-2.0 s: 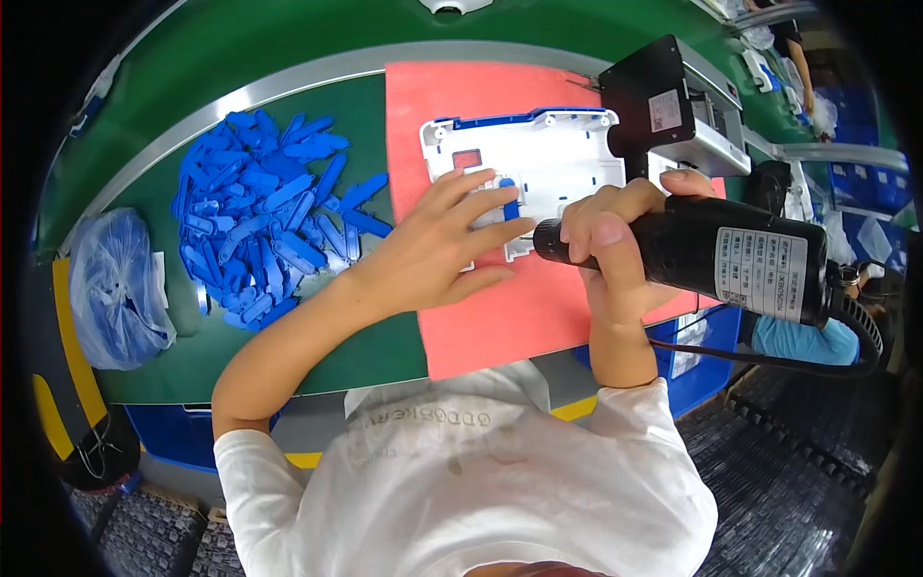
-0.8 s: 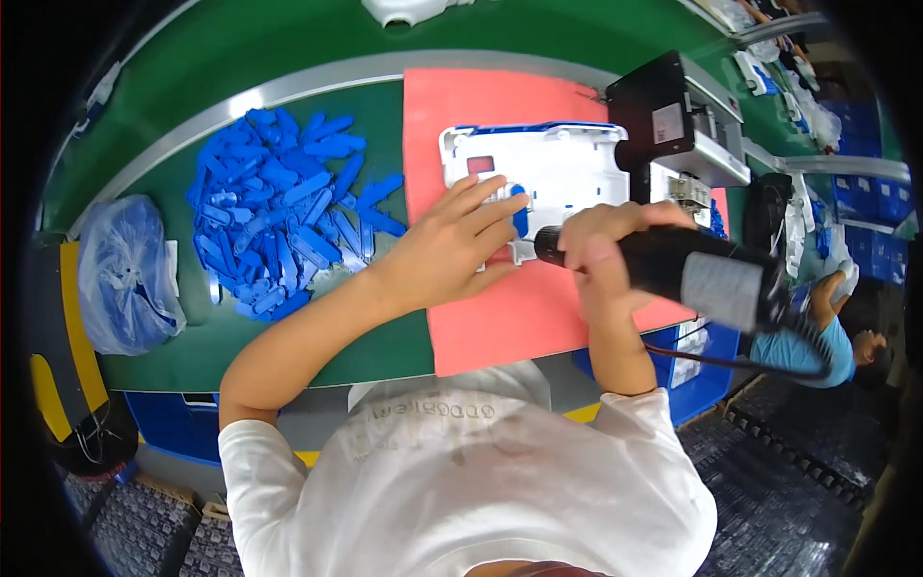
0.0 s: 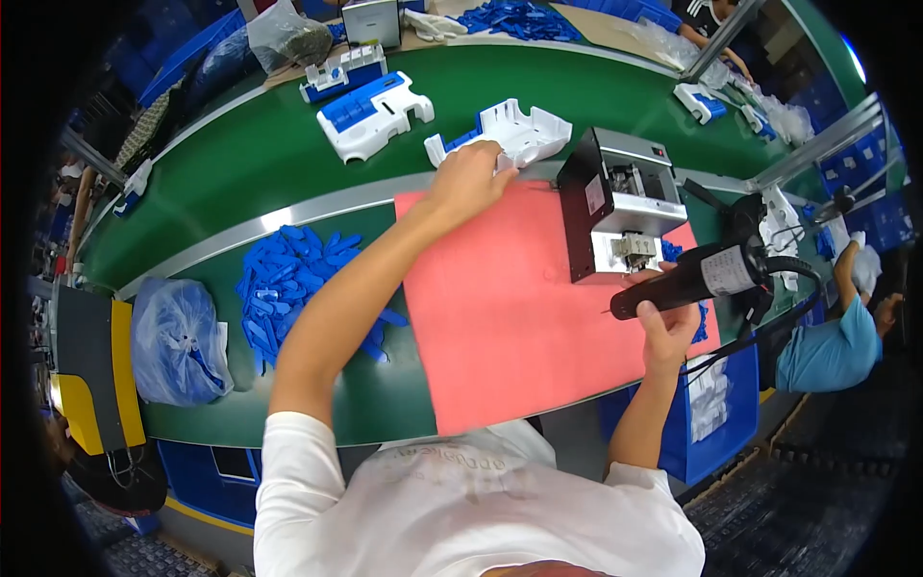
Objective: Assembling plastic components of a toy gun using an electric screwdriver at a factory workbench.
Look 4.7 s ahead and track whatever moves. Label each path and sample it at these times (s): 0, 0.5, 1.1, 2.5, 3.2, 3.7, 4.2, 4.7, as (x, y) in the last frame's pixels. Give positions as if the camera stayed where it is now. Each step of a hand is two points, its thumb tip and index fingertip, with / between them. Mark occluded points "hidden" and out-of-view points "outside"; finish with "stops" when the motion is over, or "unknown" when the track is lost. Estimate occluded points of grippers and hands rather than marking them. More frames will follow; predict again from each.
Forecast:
black electric screwdriver: (692, 280) (715, 214) stops
white and blue toy gun shell: (505, 140) (538, 126) stops
white and blue toy gun shell: (372, 115) (348, 122) (288, 138) (600, 312) (590, 306) (590, 306) (590, 306) (578, 311)
flat blue plastic strip: hidden hidden hidden hidden (452, 346) (544, 329) (579, 324) (566, 329)
small blue plastic button: hidden hidden hidden hidden (606, 332) (566, 322) (576, 327) hidden
left hand: (512, 176)/(496, 165) (395, 94)/(375, 82) (301, 86)/(296, 75) (541, 335)/(506, 272) (453, 321)/(459, 310) (528, 339)/(533, 315) (557, 340)/(555, 318) (542, 383)/(564, 344)
right hand: (638, 305)/(660, 261) (669, 303)/(682, 291) (460, 180)/(503, 160) (684, 287)/(686, 285) (614, 336)/(609, 324) (580, 328)/(575, 317) (584, 316)/(578, 299) (570, 329)/(565, 313)

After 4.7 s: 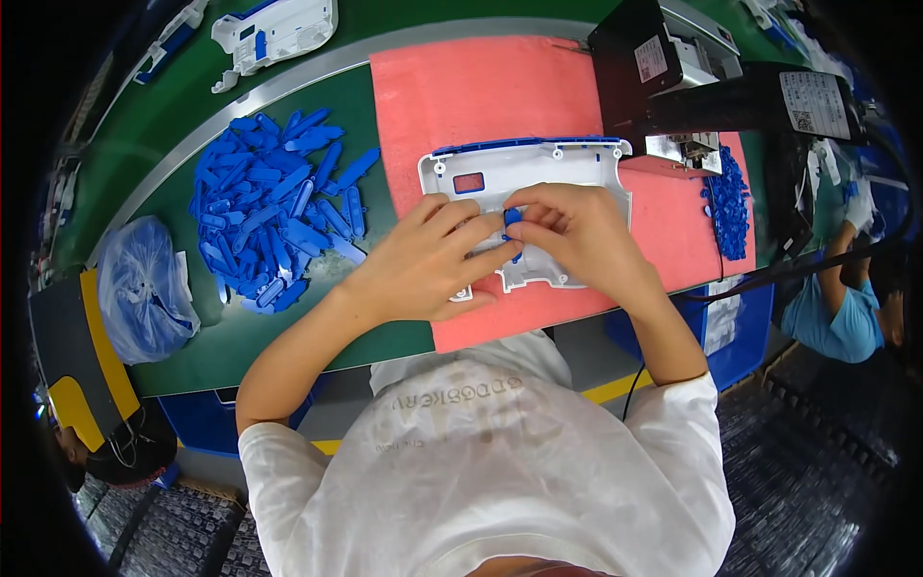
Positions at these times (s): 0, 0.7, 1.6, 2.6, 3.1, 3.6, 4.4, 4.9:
black electric screwdriver: (753, 104) (833, 287) (732, 175) (678, 158) (664, 95) (656, 138) (824, 215) (717, 208)
white and blue toy gun shell: (528, 209) (532, 208) (526, 163) (532, 164) (529, 168) (530, 169) (545, 169) (535, 165)
flat blue plastic strip: (513, 231) (505, 230) (521, 193) (532, 192) (529, 193) (532, 193) (521, 197) (529, 193)
left hand: (480, 298)/(508, 251) (470, 277)/(507, 246) (501, 245)/(521, 208) (513, 249)/(527, 210) (513, 245)/(527, 209) (515, 246)/(531, 209) (500, 252)/(520, 209) (509, 251)/(525, 210)
right hand: (518, 232)/(512, 210) (863, 286)/(856, 259) (597, 132)/(738, 64) (535, 123)/(591, 68) (541, 94)/(612, 4) (540, 119)/(587, 49) (790, 162)/(836, 154) (606, 159)/(707, 91)

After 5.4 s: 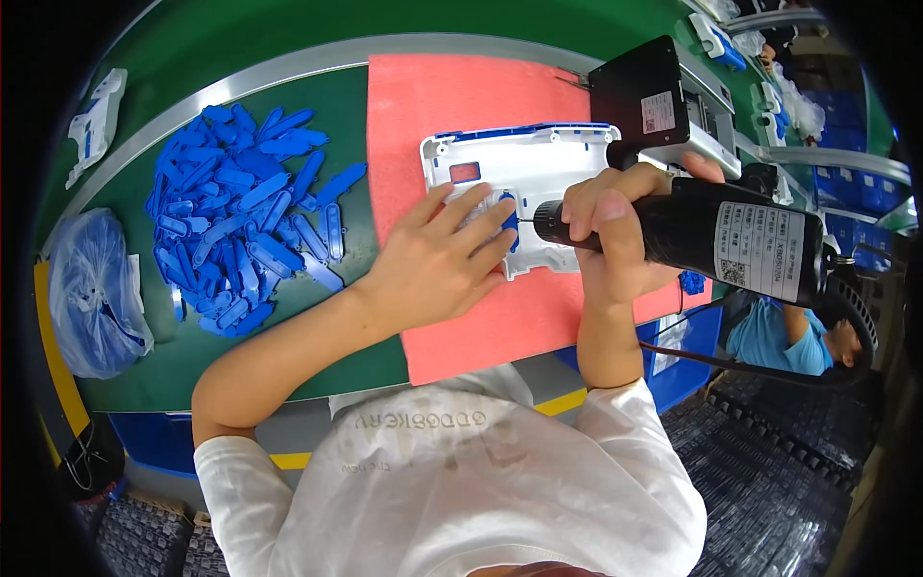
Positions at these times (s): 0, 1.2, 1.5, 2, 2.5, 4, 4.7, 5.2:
black electric screwdriver: (689, 234) (795, 269) (777, 261) (695, 220) (672, 228) (784, 252) (693, 278) (674, 284)
white and blue toy gun shell: (519, 195) (556, 197) (550, 198) (524, 198) (513, 199) (556, 198) (530, 192) (524, 191)
left hand: (495, 275)/(501, 239) (477, 271)/(500, 237) (482, 275)/(498, 239) (493, 283)/(516, 212) (494, 284)/(506, 217) (477, 284)/(503, 236) (486, 284)/(523, 243) (489, 286)/(514, 241)
right hand: (606, 194)/(681, 144) (789, 226)/(826, 230) (753, 216)/(803, 214) (600, 185)/(676, 122) (572, 193)/(631, 131) (767, 205)/(802, 202) (608, 248)/(696, 181) (578, 264)/(662, 203)

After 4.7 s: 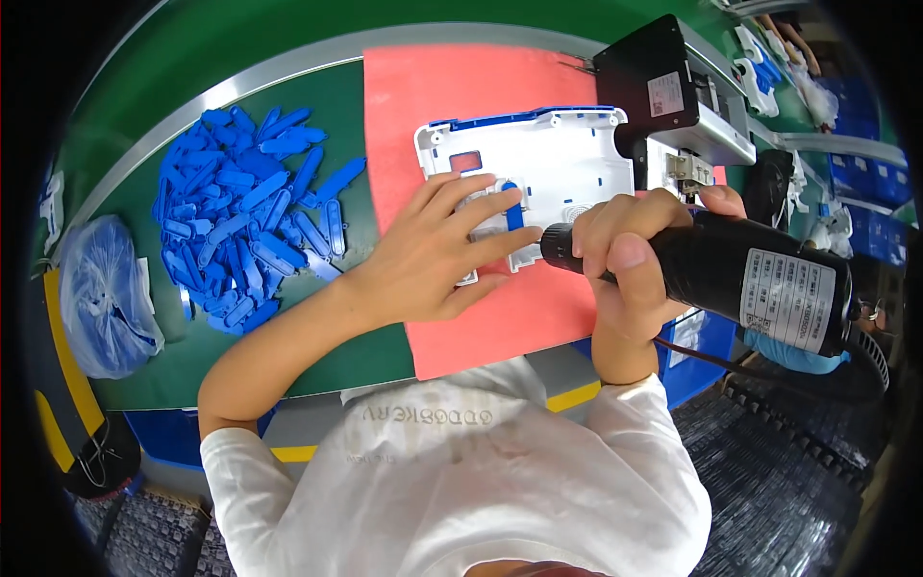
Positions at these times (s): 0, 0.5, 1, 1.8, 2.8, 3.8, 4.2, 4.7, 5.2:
black electric screwdriver: (704, 271) (684, 278) (640, 332) (783, 301) (673, 137) (697, 242) (703, 217) (720, 221) (709, 229)
white and blue toy gun shell: (526, 180) (520, 180) (513, 178) (537, 82) hidden hidden hidden hidden hidden
left hand: (493, 276)/(529, 233) (496, 277)/(520, 231) (491, 280)/(506, 229) (434, 17)/(465, 54) (543, 189)/(527, 119) (536, 222)/(537, 206) (537, 214)/(535, 205) (534, 222)/(538, 221) (513, 208)/(518, 215)
right hand: (612, 238)/(706, 164) (581, 255)/(669, 189) (540, 295)/(609, 278) (744, 323)/(773, 246) (549, 128)/(579, 109) (539, 228)/(573, 175) (568, 230)/(600, 159) (604, 259)/(590, 183) (587, 255)/(587, 179)

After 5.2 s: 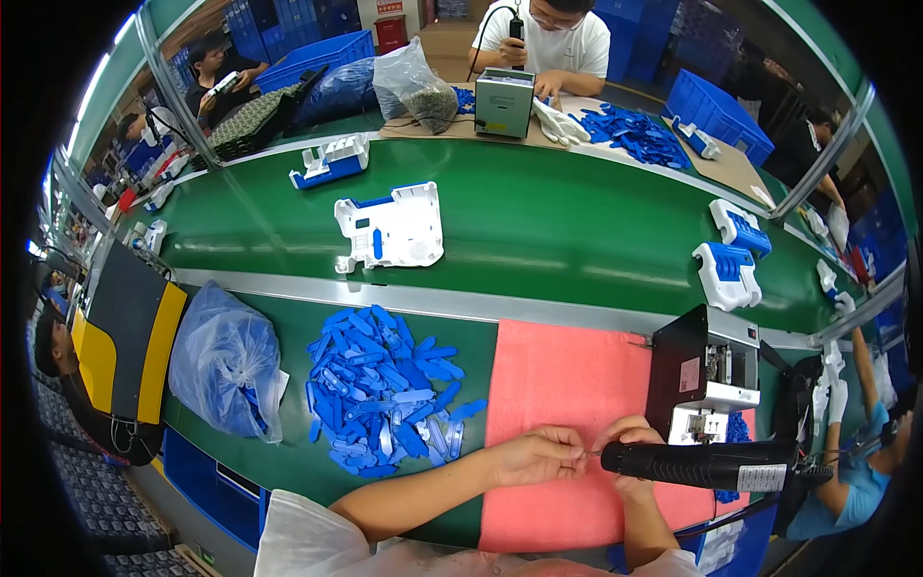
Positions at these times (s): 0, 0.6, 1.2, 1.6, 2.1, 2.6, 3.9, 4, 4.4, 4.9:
black electric screwdriver: (698, 464) (700, 467) (703, 454) (707, 451) (707, 453) (703, 453) (742, 430) (752, 423) (781, 401) (781, 401)
white and blue toy gun shell: (727, 274) (727, 274) (727, 274) (727, 274) (727, 274) (727, 274) (727, 274) (727, 274) (633, 255) (624, 238)
left hand: (573, 449)/(576, 453) (583, 453)/(592, 457) (584, 460)/(603, 446) (585, 459)/(608, 438) (582, 456)/(606, 439) (581, 453)/(604, 445) (588, 383)/(583, 398) (610, 351)/(598, 369) (651, 274)/(659, 230) (631, 230)/(644, 216)
right hand: (612, 485)/(622, 436) (618, 491)/(618, 442) (607, 453)/(624, 430) (611, 436)/(634, 422) (605, 438)/(631, 422) (602, 429)/(616, 418) (611, 402)/(615, 405) (621, 403)/(626, 403) (625, 390)/(625, 398) (617, 394)/(617, 400)

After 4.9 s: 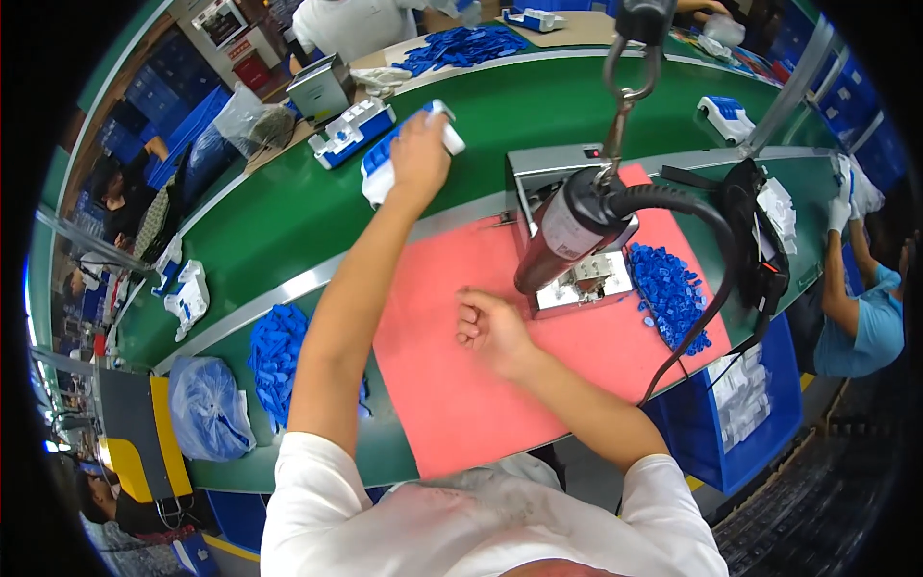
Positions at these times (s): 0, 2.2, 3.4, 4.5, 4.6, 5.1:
black electric screwdriver: (570, 231) (570, 231) (570, 231) (685, 216) (682, 222) (533, 253)
white and blue toy gun shell: (407, 154) (474, 312) (479, 316) (490, 315) stops
flat blue plastic strip: hidden (386, 325) (477, 338) (477, 340) (479, 337) (489, 331)
left hand: (437, 140)/(444, 121) (385, 338)/(379, 335) (476, 389)/(474, 347) (468, 383)/(474, 350) (471, 380)/(477, 348) (484, 374)/(485, 343)
right hand: (462, 290)/(466, 295) (494, 328)/(489, 317) (479, 325)/(478, 317) (636, 202)/(671, 169) (625, 213)/(662, 178) (491, 263)/(526, 184)

